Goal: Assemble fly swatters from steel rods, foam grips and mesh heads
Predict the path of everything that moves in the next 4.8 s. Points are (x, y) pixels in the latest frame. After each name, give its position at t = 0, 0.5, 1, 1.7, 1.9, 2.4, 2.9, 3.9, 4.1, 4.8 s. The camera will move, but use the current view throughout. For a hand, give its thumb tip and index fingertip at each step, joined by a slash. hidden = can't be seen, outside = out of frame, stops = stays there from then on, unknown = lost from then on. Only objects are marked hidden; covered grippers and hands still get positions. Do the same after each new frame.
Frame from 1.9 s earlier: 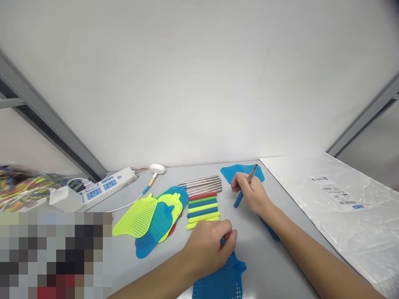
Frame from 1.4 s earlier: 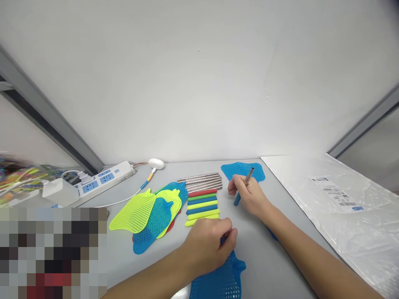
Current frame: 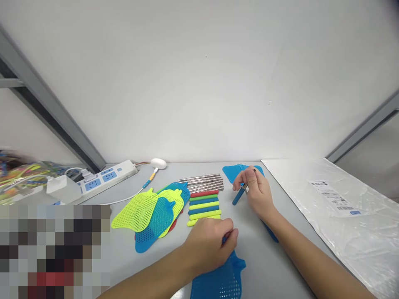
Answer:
steel rod with blue foam grip: (244, 188) (244, 186) (253, 191) (241, 192) (250, 184) (216, 224) (256, 182) (241, 189) stops
blue mesh swatter head: (218, 276) (218, 275) (218, 274) (221, 273) (200, 257) (187, 239) (226, 174) (185, 180) stops
left hand: (235, 231)/(225, 241) (235, 231)/(226, 242) (236, 229)/(230, 231) (233, 223)/(222, 240) (218, 203)/(214, 222) (207, 194)/(197, 208) (224, 165)/(225, 168) (177, 176)/(169, 162) (178, 176)/(168, 160) (180, 176)/(174, 163)
right hand: (250, 169)/(246, 183) (250, 168)/(248, 182) (273, 166)/(262, 178) (243, 177)/(231, 187) (250, 172)/(242, 184) (206, 226)/(212, 232) (244, 177)/(241, 182) (231, 188)/(231, 186) stops

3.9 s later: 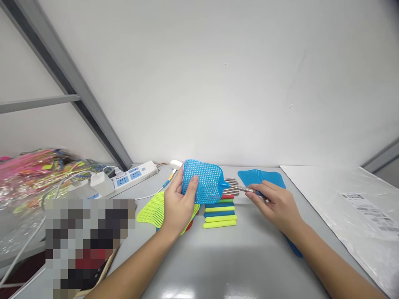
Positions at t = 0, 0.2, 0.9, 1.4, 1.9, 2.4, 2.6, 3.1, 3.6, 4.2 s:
steel rod with blue foam grip: (259, 194) (259, 195) (260, 194) (261, 196) (260, 200) (256, 201) (257, 200) (245, 188) (228, 205) (230, 218)
blue mesh swatter head: (203, 182) (204, 182) (205, 183) (207, 183) (211, 188) (207, 186) (208, 187) (198, 172) (172, 182) (184, 185)
left hand: (197, 177)/(189, 163) (197, 177)/(188, 162) (199, 178)/(193, 164) (206, 180)/(204, 179) (211, 186)/(211, 193) (209, 184)/(208, 192) (210, 184)/(210, 194) (189, 168)/(186, 166) (206, 187)/(220, 196) (213, 194)/(229, 200)
right hand: (249, 193)/(248, 191) (249, 193)/(249, 191) (250, 194)/(250, 191) (250, 196)/(256, 197) (249, 198)/(258, 206) (243, 200)/(258, 207) (244, 199)/(257, 204) (250, 190)/(250, 194) (234, 213)/(230, 212) (227, 220)/(233, 235)

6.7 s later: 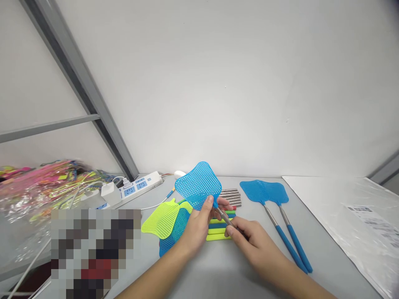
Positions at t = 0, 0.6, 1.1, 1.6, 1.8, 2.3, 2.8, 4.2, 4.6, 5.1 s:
steel rod with blue foam grip: (234, 228) (243, 236) (246, 239) (243, 230) (248, 236) (246, 245) (234, 224) (234, 221) (225, 217) (222, 192)
blue mesh swatter head: (199, 185) (205, 189) (200, 189) (198, 185) (197, 188) (207, 191) (189, 179) (193, 177) (176, 166) (137, 133)
left hand: (214, 198)/(229, 202) (226, 209)/(240, 214) (225, 207)/(237, 220) (223, 204)/(233, 212) (222, 203)/(234, 213) (229, 209)/(239, 211) (212, 195)/(219, 199) (211, 189)/(218, 194) (207, 191)/(218, 200) (192, 164)/(205, 170)
right hand: (227, 227)/(234, 242) (226, 221)/(225, 234) (231, 217)/(230, 239) (229, 223)/(231, 237) (234, 218)/(234, 240) (228, 215)/(230, 235) (226, 224)/(238, 239) (230, 220)/(239, 237) (228, 225)/(236, 240) (241, 211)/(242, 221)

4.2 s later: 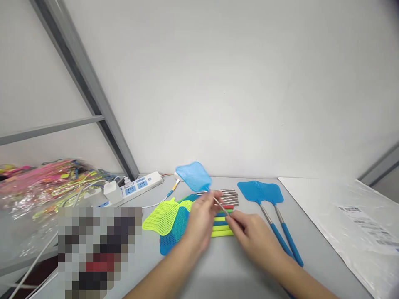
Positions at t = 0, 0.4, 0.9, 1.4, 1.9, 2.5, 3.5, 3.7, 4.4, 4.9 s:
steel rod with blue foam grip: (232, 218) (223, 215) (221, 191) (217, 194) (209, 184) (185, 180) (186, 162) (184, 165) (180, 182) (175, 191)
blue mesh swatter head: (194, 177) (178, 167) (144, 136) (128, 145) (93, 130) (51, 116) hidden hidden hidden (61, 131)
left hand: (210, 188)/(217, 193) (207, 190)/(217, 199) (194, 165)/(205, 171) (215, 187)/(225, 196) (224, 187)/(234, 193) (193, 179)/(208, 189) (144, 127)/(161, 142) (160, 144)/(181, 159) (172, 166)/(185, 181) (217, 206)/(225, 208)
right hand: (228, 218)/(236, 233) (226, 222)/(234, 237) (239, 209)/(239, 219) (240, 209)/(243, 220) (245, 206)/(248, 213) (238, 208)/(245, 219) (285, 236)/(290, 249) (294, 231)/(295, 242) (285, 238)/(284, 240) (288, 244)/(285, 239)

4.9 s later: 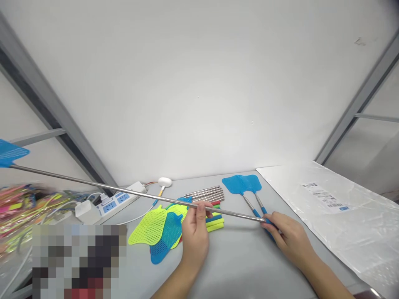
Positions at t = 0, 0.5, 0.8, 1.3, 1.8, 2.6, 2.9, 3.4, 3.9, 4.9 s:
steel rod with blue foam grip: (159, 199) (168, 210) (179, 204) (192, 205) (198, 213) (211, 213) (246, 219) (227, 220) (215, 229) (226, 228)
blue mesh swatter head: (9, 153) (31, 171) (48, 167) (64, 180) (74, 188) (111, 190) (177, 200) (158, 197) (179, 196) (187, 185)
left hand: (202, 204)/(210, 205) (239, 225)/(243, 226) (198, 205)/(204, 221) (175, 195)/(182, 213) (174, 197)/(189, 210) (133, 192)/(149, 193) (191, 203)/(208, 207) (174, 201)/(191, 206) (192, 206)/(214, 219) (202, 199)/(215, 210)
right hand: (266, 224)/(263, 221) (257, 231)/(255, 230) (264, 226)/(263, 225) (266, 225)/(266, 222) (265, 228)/(262, 224) (264, 228)/(263, 224) (263, 228)/(262, 224) (245, 229)/(247, 227) (217, 219)/(230, 241) (218, 216)/(222, 236)

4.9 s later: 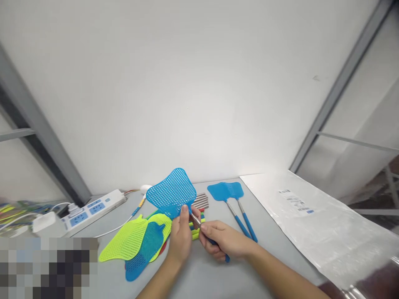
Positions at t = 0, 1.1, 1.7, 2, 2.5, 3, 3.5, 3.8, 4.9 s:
steel rod with blue foam grip: (207, 233) (253, 213) (254, 214) (255, 218) (255, 215) stops
blue mesh swatter head: (172, 193) (250, 190) (250, 190) (251, 191) (250, 194) stops
neon yellow foam grip: (195, 237) (195, 237) (195, 237) (195, 237) (195, 237) (189, 240) (189, 248) (192, 251) (201, 271)
bare steel rod: hidden hidden hidden hidden (190, 200) (186, 201) (189, 192) (219, 195) (252, 250)
left hand: (186, 206)/(199, 218) (213, 229)/(206, 241) (212, 228)/(204, 240) (210, 227)/(204, 239) (162, 221)/(163, 226) (189, 251)/(183, 249) (190, 258)/(183, 249) (191, 261)/(184, 256) (186, 281)/(189, 281)
right hand: (202, 223)/(204, 244) (251, 212)/(253, 206) (254, 209)/(254, 203) (250, 206)/(249, 202) (200, 215)/(202, 220) (189, 198)/(189, 200) (194, 191)/(193, 194) (213, 202)/(216, 202) (242, 241)/(235, 253)

